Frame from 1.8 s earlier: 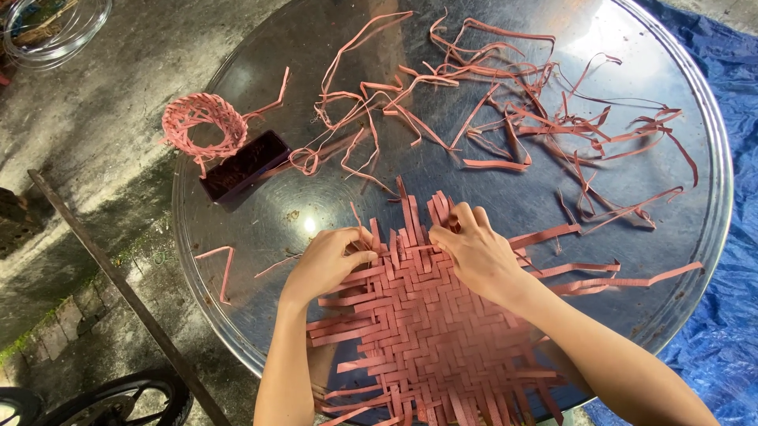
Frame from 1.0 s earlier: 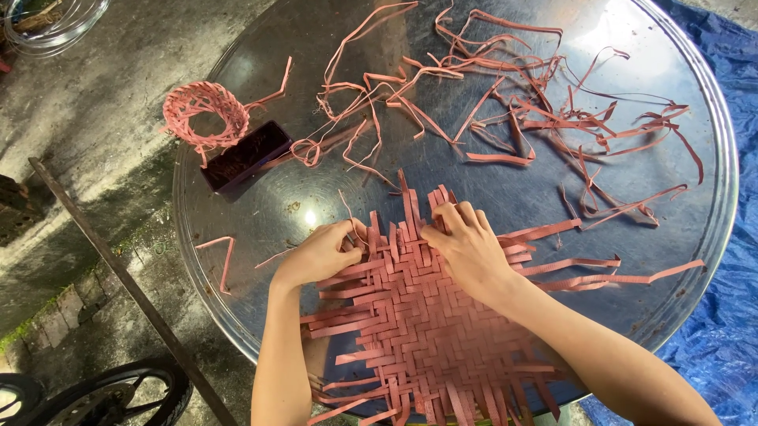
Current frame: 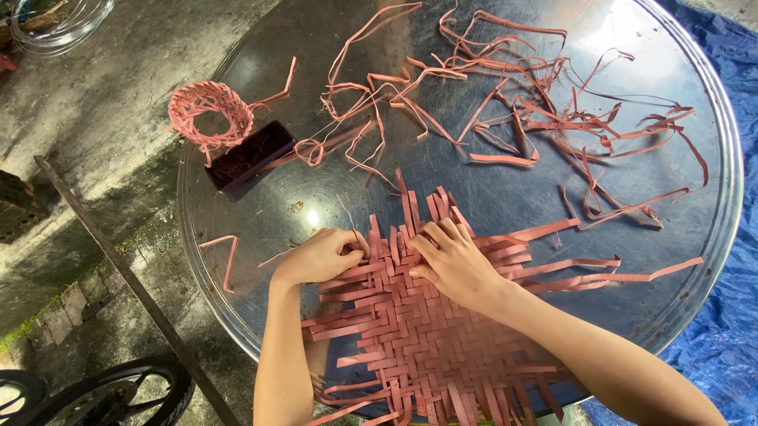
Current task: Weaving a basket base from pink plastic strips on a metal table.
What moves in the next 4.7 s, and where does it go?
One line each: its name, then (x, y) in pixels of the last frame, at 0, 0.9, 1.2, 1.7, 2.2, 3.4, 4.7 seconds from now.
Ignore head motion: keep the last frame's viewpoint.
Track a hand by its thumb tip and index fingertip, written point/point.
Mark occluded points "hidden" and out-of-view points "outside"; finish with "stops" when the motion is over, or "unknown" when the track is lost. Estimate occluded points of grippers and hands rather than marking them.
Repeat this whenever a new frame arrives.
left hand: (360, 258)/(365, 263) (376, 259)/(346, 252) (421, 240)/(425, 218) (421, 250)/(442, 247) (414, 248)/(425, 258) (418, 237)/(424, 238) (404, 240)/(412, 241)
right hand: (411, 272)/(419, 252) (418, 270)/(424, 246) (460, 252)/(464, 232) (461, 260)/(460, 240) (435, 232)/(423, 211) (431, 222)/(422, 216) (420, 232)/(429, 229)

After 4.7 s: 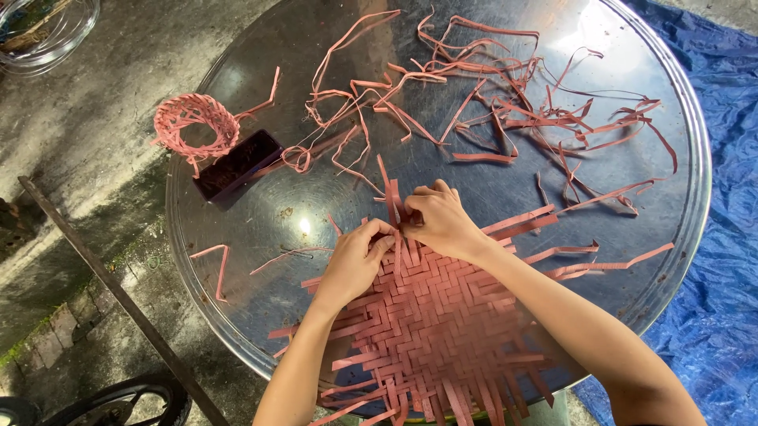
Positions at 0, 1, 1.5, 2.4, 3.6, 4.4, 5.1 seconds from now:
woven pink basket base: (426, 310) (426, 316) (426, 313) (426, 312) (443, 308) stops
left hand: (392, 237)/(400, 238) (403, 238)/(411, 233) (379, 260)/(382, 240) (387, 286)/(400, 242) (425, 252)/(443, 230) (432, 250)/(444, 248) (434, 250)/(444, 253)
right hand: (408, 231)/(416, 227) (430, 246)/(419, 227) (431, 246)/(425, 228) (437, 249)/(435, 240) (472, 206)/(471, 192) (457, 203)/(451, 209) (446, 195)/(444, 178)

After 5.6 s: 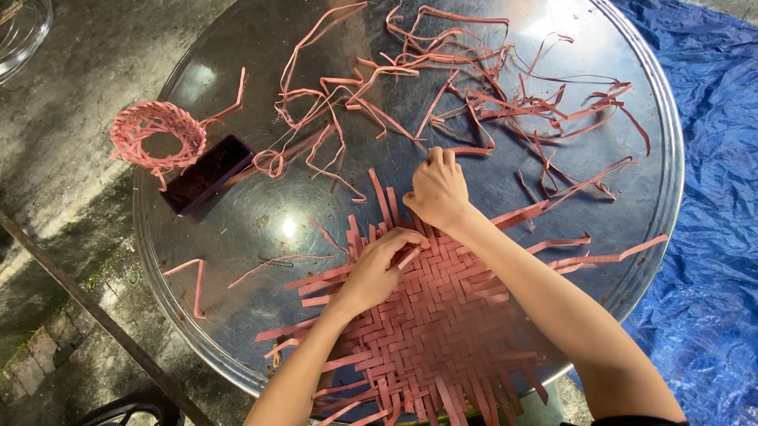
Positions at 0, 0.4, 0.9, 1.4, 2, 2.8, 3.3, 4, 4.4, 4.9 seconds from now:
left hand: (412, 248)/(424, 247) (413, 244)/(426, 243) (413, 237)/(423, 231) (412, 240)/(418, 235) (420, 255)/(431, 242) (427, 271)/(425, 234) (426, 270)/(427, 239) (418, 268)/(426, 252) (339, 206)/(340, 190) (336, 205)/(325, 185)
right hand: (412, 196)/(426, 186) (407, 193)/(418, 183) (425, 257)/(420, 264) (426, 284)/(420, 283) (430, 273)/(416, 274) (449, 241)/(451, 232) (448, 241)/(452, 240) (447, 242)/(452, 238) (450, 244)/(453, 239) (416, 240)/(424, 245)

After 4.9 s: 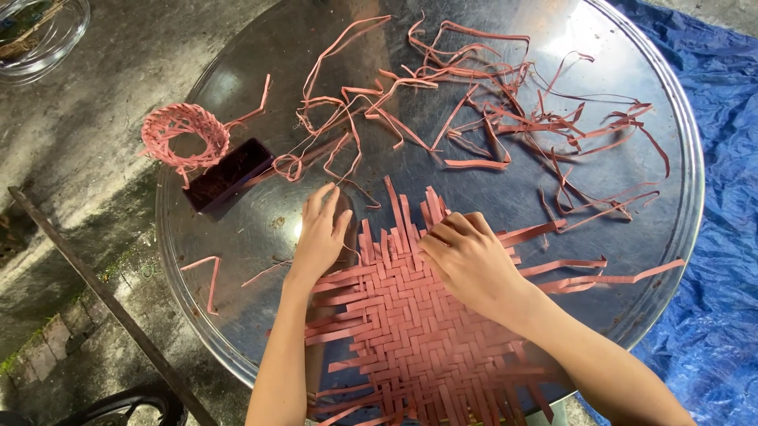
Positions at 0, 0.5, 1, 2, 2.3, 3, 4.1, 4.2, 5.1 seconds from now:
long thin pink plastic strip: (349, 116) (356, 119) (427, 181) (464, 210) (458, 200) (442, 211) (415, 223) stops
left hand: (349, 211)/(339, 191) (335, 209)/(340, 188) (297, 243)/(349, 228) (418, 282)/(432, 262) (427, 291)/(418, 304) (389, 258)/(399, 244) (374, 230)/(365, 212) (376, 232)/(368, 213) (372, 222)/(354, 201)
right hand: (427, 250)/(434, 255) (426, 241)/(433, 247) (470, 201)/(442, 186) (421, 244)/(416, 234) (423, 241)/(414, 225) (438, 215)/(452, 198) (442, 227)/(425, 228) (444, 229)/(421, 229) (447, 223)/(427, 226)

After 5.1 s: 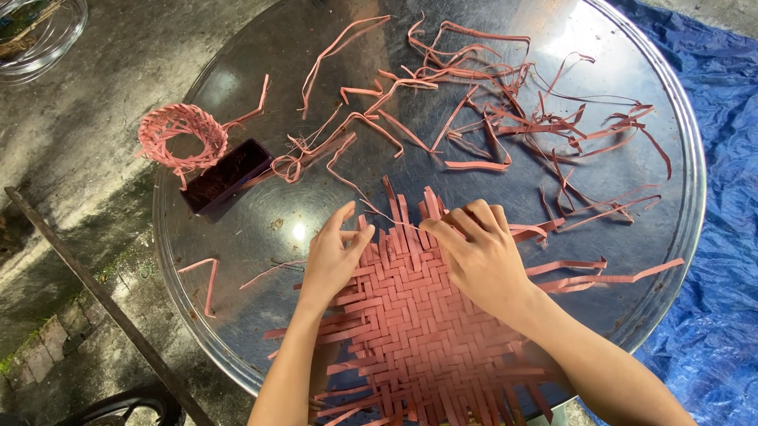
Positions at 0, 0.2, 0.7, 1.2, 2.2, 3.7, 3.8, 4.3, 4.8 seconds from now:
long thin pink plastic strip: (418, 227) (419, 227) (419, 226) (409, 205) (392, 231) (398, 236) stops
left hand: (373, 226)/(354, 204) (387, 238)/(354, 197) (399, 257)/(386, 234) (397, 260)/(395, 249) (395, 250)/(404, 252) (338, 244)/(345, 235) (342, 247)/(347, 238) (354, 263)/(352, 244) (351, 262)/(351, 247)
right hand: (448, 228)/(428, 231) (447, 228)/(429, 230) (447, 225)/(426, 227) (425, 200)/(414, 207) (392, 219)/(385, 233) (401, 242)/(412, 244) (402, 239)/(412, 244) (402, 246)/(408, 249) (408, 244)/(406, 246)

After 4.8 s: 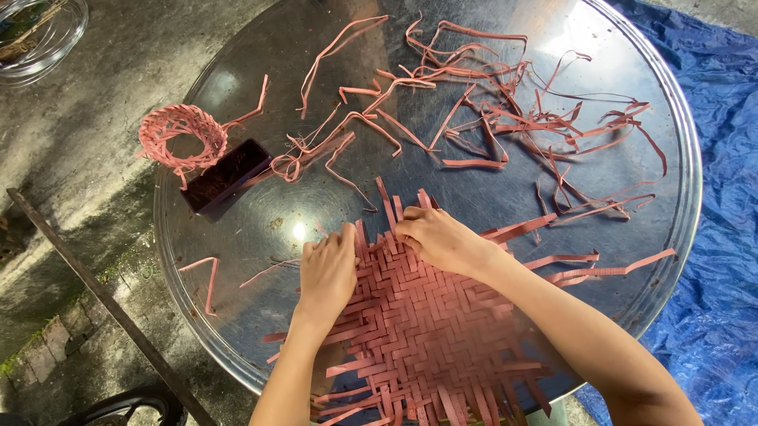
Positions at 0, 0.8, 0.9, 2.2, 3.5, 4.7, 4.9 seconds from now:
long thin pink plastic strip: (398, 237) (399, 244) (398, 244) (425, 246) (409, 244) stops
left hand: (354, 260)/(354, 245) (381, 298)/(366, 250) (381, 299)/(367, 251) (399, 264)/(422, 246) (388, 254)/(397, 265) (408, 249)/(390, 230) (404, 255)/(383, 222)
right hand: (410, 242)/(409, 244) (406, 244)/(404, 250) (406, 246)/(403, 252) (443, 258)/(441, 255) (417, 237)/(420, 234) (414, 233)/(411, 232) (413, 236)/(413, 238)

